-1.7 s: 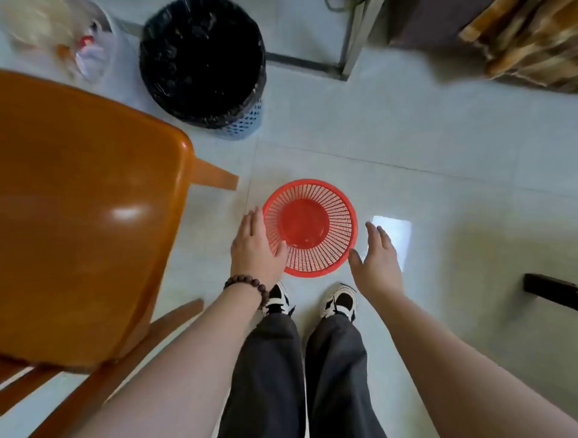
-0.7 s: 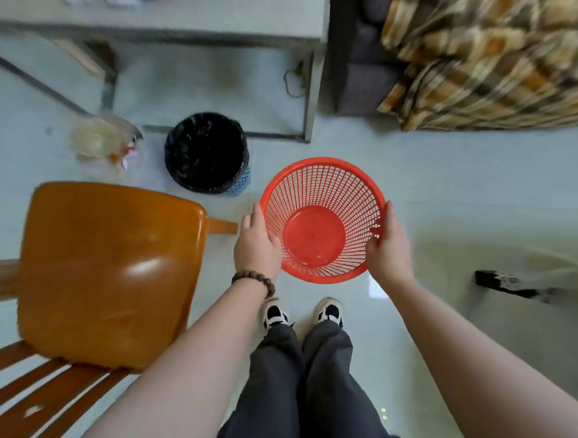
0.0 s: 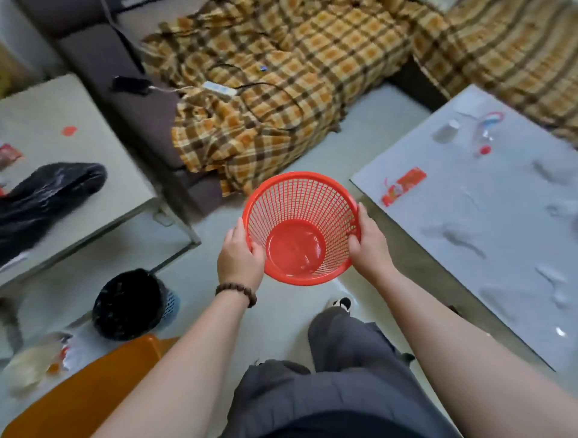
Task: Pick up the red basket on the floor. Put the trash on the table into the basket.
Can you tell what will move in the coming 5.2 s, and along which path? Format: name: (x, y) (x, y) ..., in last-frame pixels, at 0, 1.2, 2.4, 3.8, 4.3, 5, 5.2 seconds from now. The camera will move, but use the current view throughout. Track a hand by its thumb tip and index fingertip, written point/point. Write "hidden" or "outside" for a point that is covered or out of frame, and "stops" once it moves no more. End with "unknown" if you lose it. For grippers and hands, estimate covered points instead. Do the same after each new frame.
red plastic basket: (301, 229) (384, 136) (416, 108) (453, 164) (454, 167) (527, 182) (520, 190)
red snack wrapper: (404, 186) (404, 186) (438, 111) (442, 172) (440, 173) (492, 191) (487, 196)
small clear plastic bag: (454, 238) (454, 238) (454, 238) (454, 238) (483, 209) (481, 186) (495, 193)
left hand: (252, 240)/(244, 216) (355, 125)/(355, 119) (388, 94)/(390, 86) (433, 146)/(430, 137) (433, 149)/(428, 143) (491, 157)/(491, 155) (488, 162)/(486, 161)
right hand: (354, 233)/(360, 200) (428, 144)/(427, 146) (454, 101)/(453, 101) (456, 232)/(465, 218) (504, 210)/(499, 198) (507, 184)/(522, 163) (529, 187)/(549, 171)

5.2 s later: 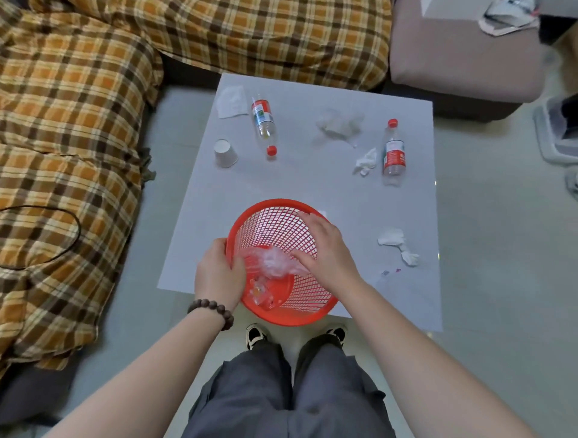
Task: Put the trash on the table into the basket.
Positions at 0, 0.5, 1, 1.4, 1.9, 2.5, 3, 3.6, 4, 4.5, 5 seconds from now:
red plastic basket: (284, 262) (300, 259) (312, 262) (318, 243) (331, 238) (303, 216) (329, 214) (323, 221) (323, 219) (197, 270) (11, 332)
red snack wrapper: (260, 290) (285, 284) (299, 285) (298, 269) hidden hidden hidden hidden hidden hidden hidden
small clear plastic bag: (274, 262) (298, 257) (314, 260) (313, 242) (291, 232) (284, 219) (321, 217) (309, 226) (302, 226) (173, 295) outside
clear packet with purple print: (387, 279) (387, 279) (379, 272) (386, 229) (304, 241) (303, 230) (341, 223) (332, 230) (322, 240) (203, 296) (12, 362)
twisted white tissue: (399, 246) (399, 246) (399, 246) (399, 246) (399, 246) (399, 246) (399, 246) (383, 209) (309, 203) (202, 257) (20, 318)
left hand: (234, 251)/(235, 243) (258, 251)/(258, 241) (274, 254)/(272, 244) (275, 236)/(273, 225) (275, 221)/(276, 210) (262, 211)/(257, 201) (301, 216)/(289, 206) (290, 227)/(282, 219) (278, 232)/(269, 222) (139, 310)/(135, 296) outside
right hand: (293, 246)/(301, 211) (361, 300)/(385, 263) (373, 290)/(380, 271) (378, 253)/(392, 229) (319, 256)/(305, 225) (384, 246)/(384, 221) (400, 255)/(398, 236) (386, 206)/(382, 204) (321, 204)/(315, 201) (238, 249)/(237, 208) (104, 293)/(84, 253)

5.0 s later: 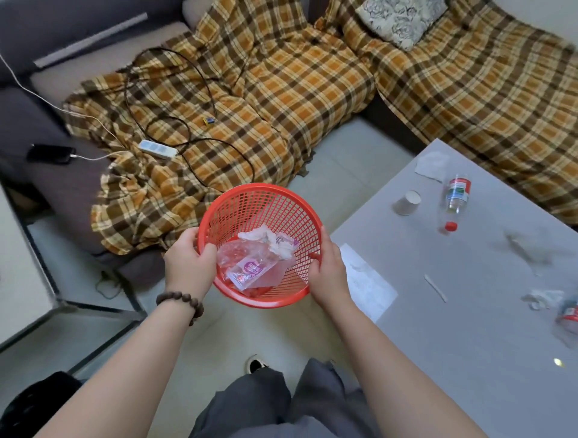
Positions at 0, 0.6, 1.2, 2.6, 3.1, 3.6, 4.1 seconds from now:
red plastic basket: (260, 246) (273, 154) (360, 106) (408, 111) (435, 115) (462, 150) (441, 183)
small clear plastic bag: (232, 252) (254, 155) (345, 99) (404, 99) hidden hidden hidden
clear packet with purple print: (254, 267) (269, 169) (350, 113) (397, 107) (420, 104) (448, 144) (436, 184)
twisted white tissue: (270, 240) (284, 137) (376, 87) (426, 93) (457, 99) (487, 137) (475, 190)
white paper cup: (408, 202) (408, 202) (408, 202) (434, 163) (429, 119) (466, 144) (452, 183)
left hand: (207, 243)/(214, 236) (234, 146)/(239, 143) (335, 85)/(340, 83) (407, 85)/(408, 88) (440, 87)/(440, 92) (472, 119)/(473, 124) (463, 156)/(463, 156)
right hand: (317, 261)/(322, 224) (316, 173)/(325, 149) (386, 136)/(404, 122) (434, 156)/(447, 162) (425, 116)/(445, 114) (455, 229)/(465, 253) (433, 280)/(436, 291)

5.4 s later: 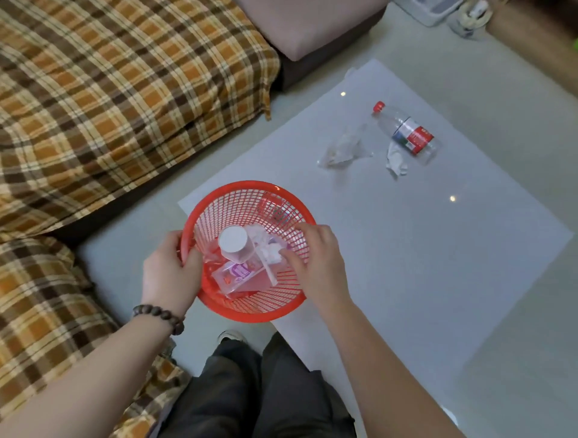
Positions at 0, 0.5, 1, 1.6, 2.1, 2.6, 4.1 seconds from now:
red plastic basket: (250, 251) (138, 304) (139, 333) (159, 288) (179, 261) (171, 284) outside
clear packet with purple print: (242, 273) (150, 320) (151, 344) (153, 314) (166, 293) (173, 301) outside
twisted white tissue: (266, 246) (159, 283) (157, 309) hidden hidden (187, 272) hidden
white paper cup: (236, 244) (126, 301) (127, 329) (139, 287) hidden hidden hidden
white straw wrapper: (266, 266) (184, 311) (190, 338) (223, 298) (218, 296) (212, 295) (120, 230)
flat white tissue: (224, 216) (224, 216) (220, 228) (145, 253) (148, 249) (146, 269) outside
plastic bottle with red, green and blue label: (282, 212) (282, 212) (282, 212) (282, 212) (282, 212) (274, 210) outside
left hand: (193, 242)/(196, 234) (77, 335)/(77, 330) (78, 369)/(75, 364) (102, 307)/(104, 303) (115, 280)/(115, 271) (115, 304)/(114, 296) outside
right hand: (284, 245)/(296, 224) (239, 246)/(241, 216) (232, 224)/(229, 226) (164, 248)/(160, 247) (162, 261)/(147, 224) (275, 228)/(275, 193) (29, 185)/(53, 131)

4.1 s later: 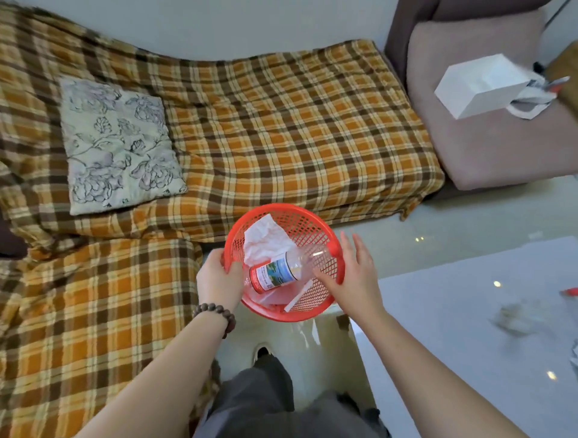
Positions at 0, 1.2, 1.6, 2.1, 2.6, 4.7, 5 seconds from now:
red plastic basket: (284, 263) (433, 146) (510, 158) outside outside outside outside
clear packet with purple print: (282, 294) (418, 160) (488, 163) (555, 173) outside outside outside
white straw wrapper: (299, 295) (427, 170) (494, 175) (555, 186) outside outside outside
flat white tissue: (266, 240) (443, 127) (530, 142) outside outside hidden hidden
plastic bottle with red, green and blue label: (285, 268) (429, 157) (501, 170) (567, 189) outside outside outside
crumpled translucent plastic bag: (524, 318) (524, 318) (524, 318) (524, 318) (524, 318) outside outside
crumpled white tissue: (574, 357) (574, 357) (574, 357) (574, 357) (574, 357) (574, 357) outside
left hand: (233, 260)/(238, 259) (407, 121)/(411, 122) (492, 132)/(495, 134) (577, 151)/outside outside outside outside
right hand: (314, 268)/(343, 231) (455, 179)/(485, 168) (527, 185)/(559, 191) outside (566, 285)/(577, 319) outside outside

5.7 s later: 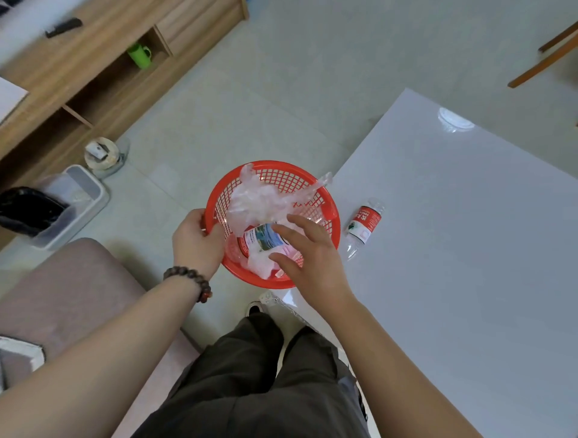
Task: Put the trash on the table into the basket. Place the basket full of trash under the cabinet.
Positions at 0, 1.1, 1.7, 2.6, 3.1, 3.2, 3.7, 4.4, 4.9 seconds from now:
red plastic basket: (272, 225) (228, 235) (253, 226) (214, 258) (136, 237) (114, 225) (58, 153) (120, 6) outside
plastic bottle with red, green and blue label: (271, 237) (233, 242) (287, 213) (247, 224) (162, 202) (139, 189) (81, 123) outside outside
crumpled translucent plastic bag: (262, 200) (215, 218) (256, 196) (213, 218) (161, 210) (146, 202) (113, 149) (149, 44) (143, 46)
crumpled white tissue: (263, 262) (244, 265) (255, 264) (237, 298) (164, 262) (141, 249) (81, 178) (140, 23) (130, 8)
plastic bottle with red and white label: (360, 229) (332, 191) (243, 234) (225, 266) (150, 245) (129, 233) (75, 164) (132, 20) (125, 12)
left hand: (215, 221)/(218, 215) (174, 241)/(176, 236) (191, 232)/(195, 225) (152, 280)/(156, 273) (82, 260)/(89, 257) (62, 246)/(68, 244) (6, 174)/(12, 169) (82, 21)/(84, 18) (85, 12)/(85, 14)
right hand: (275, 252)/(274, 224) (320, 216)/(344, 180) (253, 264)/(239, 216) (243, 233)/(255, 189) (157, 208)/(169, 167) (133, 195)/(148, 158) (77, 129)/(93, 95) outside outside

